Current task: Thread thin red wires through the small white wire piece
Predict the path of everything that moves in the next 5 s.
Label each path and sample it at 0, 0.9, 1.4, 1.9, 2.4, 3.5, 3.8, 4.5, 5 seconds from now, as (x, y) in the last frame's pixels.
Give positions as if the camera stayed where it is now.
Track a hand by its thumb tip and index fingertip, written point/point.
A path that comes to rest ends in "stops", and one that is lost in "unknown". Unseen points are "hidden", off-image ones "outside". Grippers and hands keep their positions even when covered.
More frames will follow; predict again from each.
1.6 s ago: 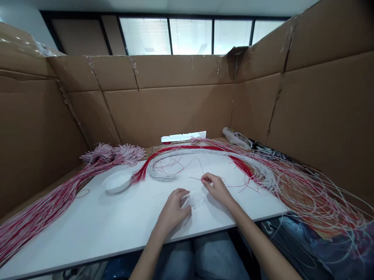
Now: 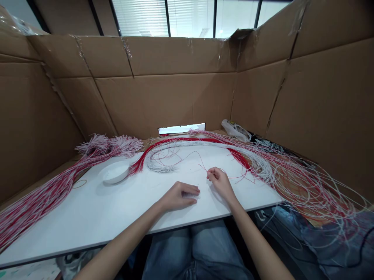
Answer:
thin red wire: (207, 171) (207, 172) (207, 172) (206, 173) (195, 178) (188, 192) stops
small white wire piece: hidden hidden (200, 189) (199, 192) (181, 191) (178, 194) stops
left hand: (197, 203)/(201, 195) (192, 205)/(198, 191) (200, 198)/(203, 200) (197, 197)/(202, 200) (181, 191)/(180, 188) (178, 197)/(174, 194) stops
right hand: (208, 173)/(208, 175) (208, 174)/(208, 176) (208, 174)/(208, 176) (208, 175)/(207, 176) (200, 179)/(196, 180) (190, 192)/(189, 196) stops

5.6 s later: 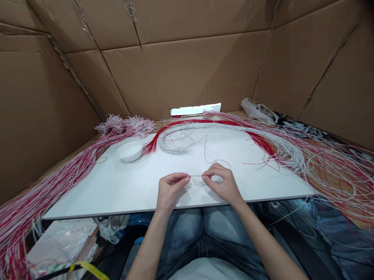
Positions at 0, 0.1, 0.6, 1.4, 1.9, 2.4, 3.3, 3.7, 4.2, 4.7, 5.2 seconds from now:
thin red wire: (201, 176) (201, 176) (201, 175) (201, 176) (201, 176) (201, 176) (199, 178) (204, 170) (216, 160) stops
small white wire piece: (190, 177) (190, 177) (190, 176) (189, 176) (189, 176) (190, 176) (192, 178) (199, 173) (208, 168) (208, 166) (191, 176)
left hand: (191, 179)/(188, 176) (191, 179)/(188, 176) (191, 178)/(187, 176) (189, 178)/(187, 175) (190, 178)/(187, 176) (190, 178)/(186, 176) (193, 180)/(189, 176) (197, 181)/(194, 167) (206, 170)/(209, 170) (209, 168)/(211, 168) (192, 178)/(190, 176)
right hand: (205, 177)/(202, 180) (205, 177)/(202, 180) (205, 177)/(202, 180) (205, 177)/(201, 181) (205, 177)/(200, 180) (205, 177)/(201, 180) (203, 179)/(199, 183) (206, 172)/(203, 174) (219, 164)/(217, 165) stops

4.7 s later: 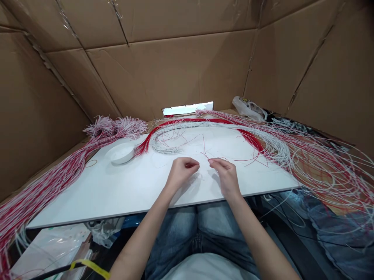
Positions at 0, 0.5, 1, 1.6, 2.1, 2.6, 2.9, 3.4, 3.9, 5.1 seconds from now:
thin red wire: (208, 159) (208, 161) (198, 169) (194, 178) stops
small white wire piece: (199, 165) (182, 176) stops
left hand: (199, 167)/(202, 167) (183, 178)/(181, 176) stops
right hand: (210, 161)/(209, 162) (209, 163)/(208, 163) (200, 172)/(199, 174) (198, 179)/(196, 183) stops

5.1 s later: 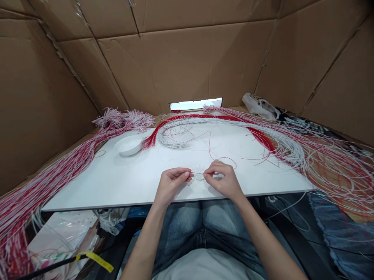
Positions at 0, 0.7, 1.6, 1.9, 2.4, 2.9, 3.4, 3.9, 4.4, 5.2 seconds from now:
thin red wire: (203, 173) (202, 174) (205, 168) (207, 166) (204, 167) (202, 172) (201, 175) stops
right hand: (207, 175)/(205, 179) (206, 175)/(204, 180) (207, 169)/(206, 172) (209, 167)/(208, 170) (206, 167)/(205, 172) (205, 174)/(204, 179) stops

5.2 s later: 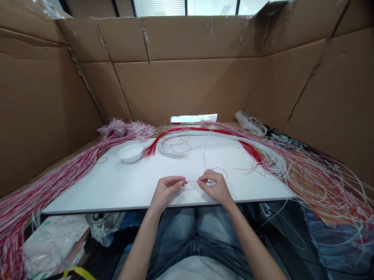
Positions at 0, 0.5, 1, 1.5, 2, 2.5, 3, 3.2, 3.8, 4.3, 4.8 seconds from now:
left hand: (186, 183)/(185, 180) (186, 183)/(185, 180) (187, 183)/(186, 181) (191, 185)/(192, 183) (188, 186)/(191, 184) (189, 182)/(190, 183) (185, 184)/(183, 180) stops

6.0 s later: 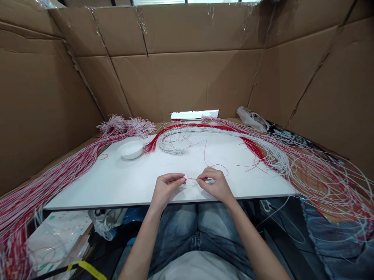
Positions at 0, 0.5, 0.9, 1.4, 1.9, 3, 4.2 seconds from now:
thin red wire: (196, 179) (197, 178) (197, 179) (198, 179) (198, 178) (197, 181) (207, 166)
left hand: (185, 180)/(184, 176) (189, 182)/(187, 180) (190, 183)/(190, 183) (190, 184)/(188, 181) (189, 183)/(187, 179) (190, 185)/(188, 180) (191, 183)/(193, 180)
right hand: (199, 180)/(197, 183) (200, 179)/(198, 183) (200, 179)/(199, 183) (201, 180)/(199, 184) (201, 179)/(199, 183) (200, 181)/(199, 185) (209, 167)/(208, 169)

